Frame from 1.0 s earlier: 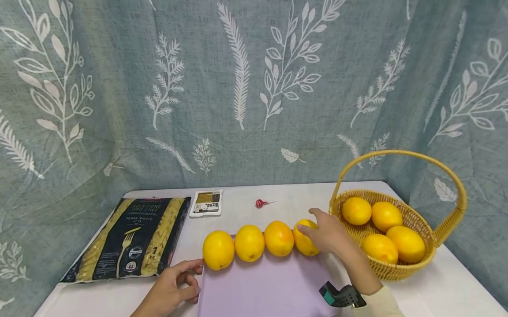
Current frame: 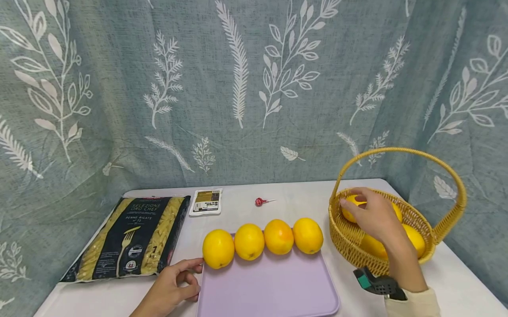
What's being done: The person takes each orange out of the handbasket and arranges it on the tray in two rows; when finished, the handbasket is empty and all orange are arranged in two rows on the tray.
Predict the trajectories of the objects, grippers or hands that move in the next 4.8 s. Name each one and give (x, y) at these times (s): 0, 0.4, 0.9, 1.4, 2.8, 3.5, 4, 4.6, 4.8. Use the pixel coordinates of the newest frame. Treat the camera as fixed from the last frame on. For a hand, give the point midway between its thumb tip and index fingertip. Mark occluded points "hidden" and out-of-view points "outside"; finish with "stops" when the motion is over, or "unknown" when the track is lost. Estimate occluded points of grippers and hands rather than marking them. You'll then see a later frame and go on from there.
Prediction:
orange: (352, 208) (352, 208) (354, 207) (352, 207) (347, 221) (349, 209) (346, 205) (327, 205) (315, 208)
right hand: (330, 194) (341, 195) (340, 196) (340, 199) (329, 206) (334, 193) (331, 186) (310, 189) (299, 194)

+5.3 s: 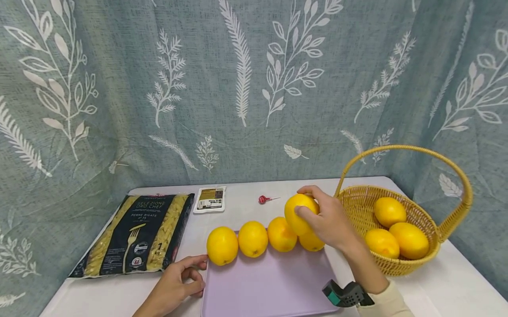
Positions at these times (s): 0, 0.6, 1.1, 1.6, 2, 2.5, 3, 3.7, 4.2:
orange: (302, 214) (279, 231) (267, 242) (253, 260) (241, 274) (233, 290) (227, 291) (220, 291) (222, 290)
right hand: (286, 199) (263, 216) (252, 228) (236, 245) (224, 259) (215, 273) stops

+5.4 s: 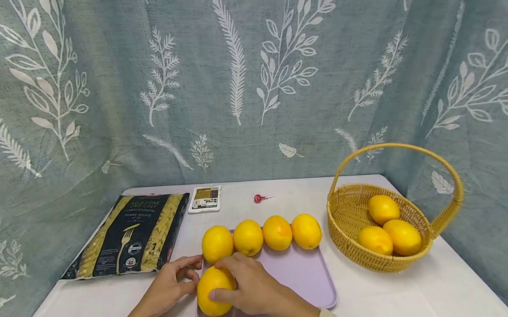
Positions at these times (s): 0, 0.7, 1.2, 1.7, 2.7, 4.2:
right hand: (204, 276) (201, 276) (206, 271) (209, 272) (205, 276) (328, 183)

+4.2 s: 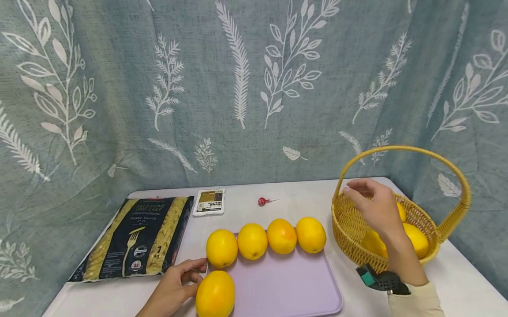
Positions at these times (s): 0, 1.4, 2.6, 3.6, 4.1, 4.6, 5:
orange: (399, 211) (386, 211) (352, 209) (347, 215) (348, 216) (349, 213) (352, 210)
right hand: (333, 186) (379, 203) (342, 205) (333, 210) (332, 212) (333, 207) (334, 202)

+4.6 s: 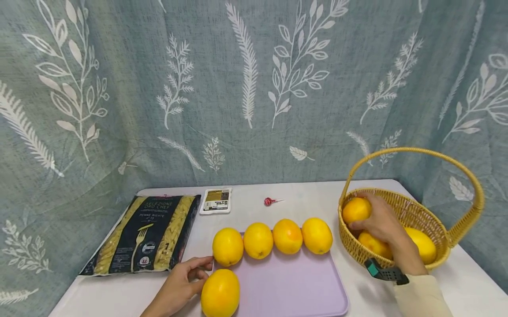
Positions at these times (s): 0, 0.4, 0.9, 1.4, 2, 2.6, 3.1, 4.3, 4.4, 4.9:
orange: (357, 212) (360, 209) (361, 204) (353, 203) (334, 208) (311, 218) (292, 234) (266, 272) (265, 274) (261, 284)
right hand: (340, 208) (342, 202) (341, 198) (332, 197) (314, 201) (293, 212) (276, 228) (252, 266) (252, 269) (248, 278)

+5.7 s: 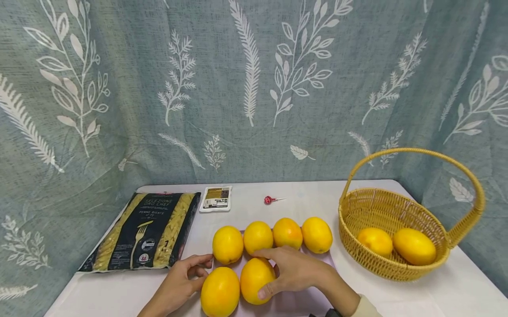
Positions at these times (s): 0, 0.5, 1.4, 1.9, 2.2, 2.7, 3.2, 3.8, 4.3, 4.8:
orange: (375, 242) (375, 242) (375, 242) (375, 242) (375, 242) (375, 242) (375, 242) (375, 243) (374, 240) (376, 226)
right hand: (245, 269) (249, 266) (277, 238) (306, 220) (322, 217) (336, 216) (352, 226) (349, 230) (351, 229) (352, 217)

